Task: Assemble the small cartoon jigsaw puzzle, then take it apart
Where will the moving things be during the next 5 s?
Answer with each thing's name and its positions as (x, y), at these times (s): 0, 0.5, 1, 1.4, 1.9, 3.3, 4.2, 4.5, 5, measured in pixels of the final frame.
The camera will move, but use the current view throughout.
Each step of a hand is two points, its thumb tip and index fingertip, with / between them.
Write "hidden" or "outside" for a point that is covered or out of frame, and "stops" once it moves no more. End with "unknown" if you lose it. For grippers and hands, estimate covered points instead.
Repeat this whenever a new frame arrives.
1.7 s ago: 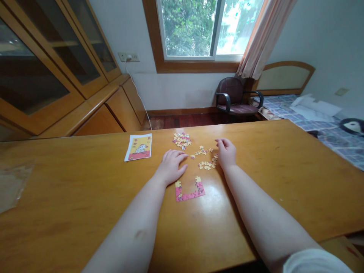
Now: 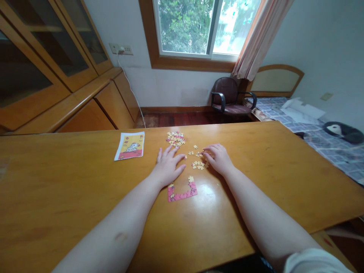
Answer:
right hand: (203, 153)/(202, 152) (196, 156)/(197, 156) (192, 159)/(194, 159) (193, 160)/(195, 160) (190, 162)/(191, 160) stops

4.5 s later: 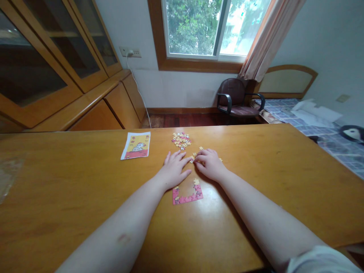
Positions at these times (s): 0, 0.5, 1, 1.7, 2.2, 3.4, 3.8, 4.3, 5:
small yellow puzzle piece: hidden hidden hidden hidden (210, 152) hidden (198, 161) (197, 163) (194, 168)
left hand: (190, 171)/(192, 159) (190, 170)/(191, 159) (190, 169)/(192, 161) (189, 168)/(191, 161) (188, 168)/(190, 160) (189, 168)/(191, 159) (189, 168)/(191, 159) (191, 172)/(195, 168) (191, 169)/(192, 169)

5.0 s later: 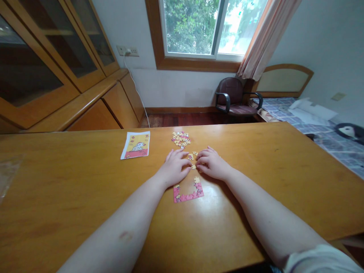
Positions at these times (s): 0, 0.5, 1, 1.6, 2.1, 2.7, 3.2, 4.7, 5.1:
left hand: (190, 168)/(192, 167) (190, 167)/(191, 169) (189, 167)/(189, 167) (188, 167)/(190, 158) (190, 167)/(192, 161) (191, 170)/(194, 162) (191, 170)/(194, 162) (191, 169)/(194, 161) (192, 170)/(196, 165)
right hand: (198, 167)/(197, 168) (195, 168)/(195, 167) (195, 168)/(191, 166) (196, 170)/(195, 168) (196, 168)/(196, 166) (196, 165)/(196, 165) (197, 165)/(194, 166) (197, 165)/(196, 166) (205, 153)/(206, 156)

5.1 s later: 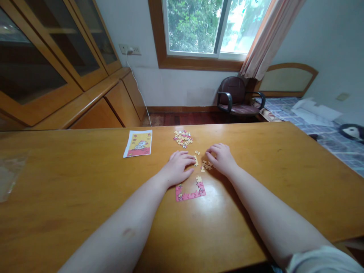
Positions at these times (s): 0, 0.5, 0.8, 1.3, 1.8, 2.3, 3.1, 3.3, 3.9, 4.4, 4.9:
small yellow puzzle piece: (197, 152) (197, 152) (198, 152) (201, 154) (200, 155) (199, 156) (201, 157) (201, 160) (197, 163) (194, 164) (194, 165)
right hand: (207, 153)/(207, 156) (215, 147)/(214, 149) (200, 160)/(197, 152) (204, 155)/(204, 156) (203, 155)/(199, 155) (200, 158)/(202, 157) (200, 160)/(203, 158) (202, 160)/(204, 160) (198, 166)/(200, 164) (195, 166)/(196, 163) (197, 166)/(196, 166)

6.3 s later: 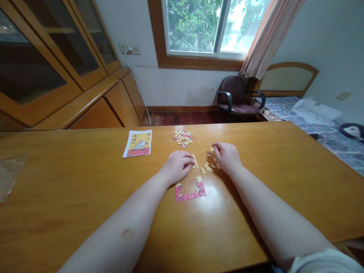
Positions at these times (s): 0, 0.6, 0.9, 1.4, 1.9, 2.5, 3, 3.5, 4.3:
yellow puzzle edge piece: hidden hidden hidden (223, 157) (221, 155) (220, 155) (211, 155) (211, 156) (199, 173)
left hand: (192, 165)/(196, 166) (206, 182)/(207, 182) (229, 234)/(227, 233) (220, 223)/(217, 198) (215, 215)/(211, 189) stops
right hand: (215, 147)/(212, 148) (221, 145)/(219, 146) (219, 145)/(217, 147) (231, 146)/(229, 148) (222, 149)/(222, 152) (221, 149)/(221, 151) (213, 156)/(210, 156) (210, 157)/(211, 156) (201, 172)/(199, 173)

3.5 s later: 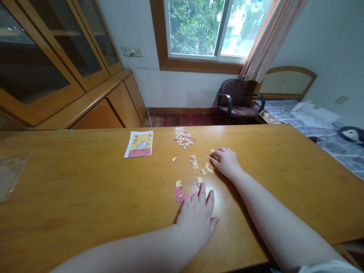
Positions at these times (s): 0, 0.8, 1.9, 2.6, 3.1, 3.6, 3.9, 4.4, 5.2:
pink U-shaped assembled puzzle section: (190, 195) (190, 195) (190, 195) (189, 196) (186, 195) (181, 197) stops
yellow puzzle edge piece: (211, 157) (199, 174) (199, 176) (201, 180) (196, 177) stops
left hand: (217, 218)/(212, 191) (217, 218)/(211, 190) (217, 219)/(211, 190) (222, 221)/(218, 193) (219, 224)/(205, 190) stops
right hand: (210, 158)/(211, 157) (202, 173)/(199, 174) (203, 169)/(200, 169) (202, 172)/(194, 163) (202, 175)/(194, 164) (208, 166)/(202, 156) (225, 149)/(218, 151) (237, 144)/(227, 148) (223, 150)/(220, 154)

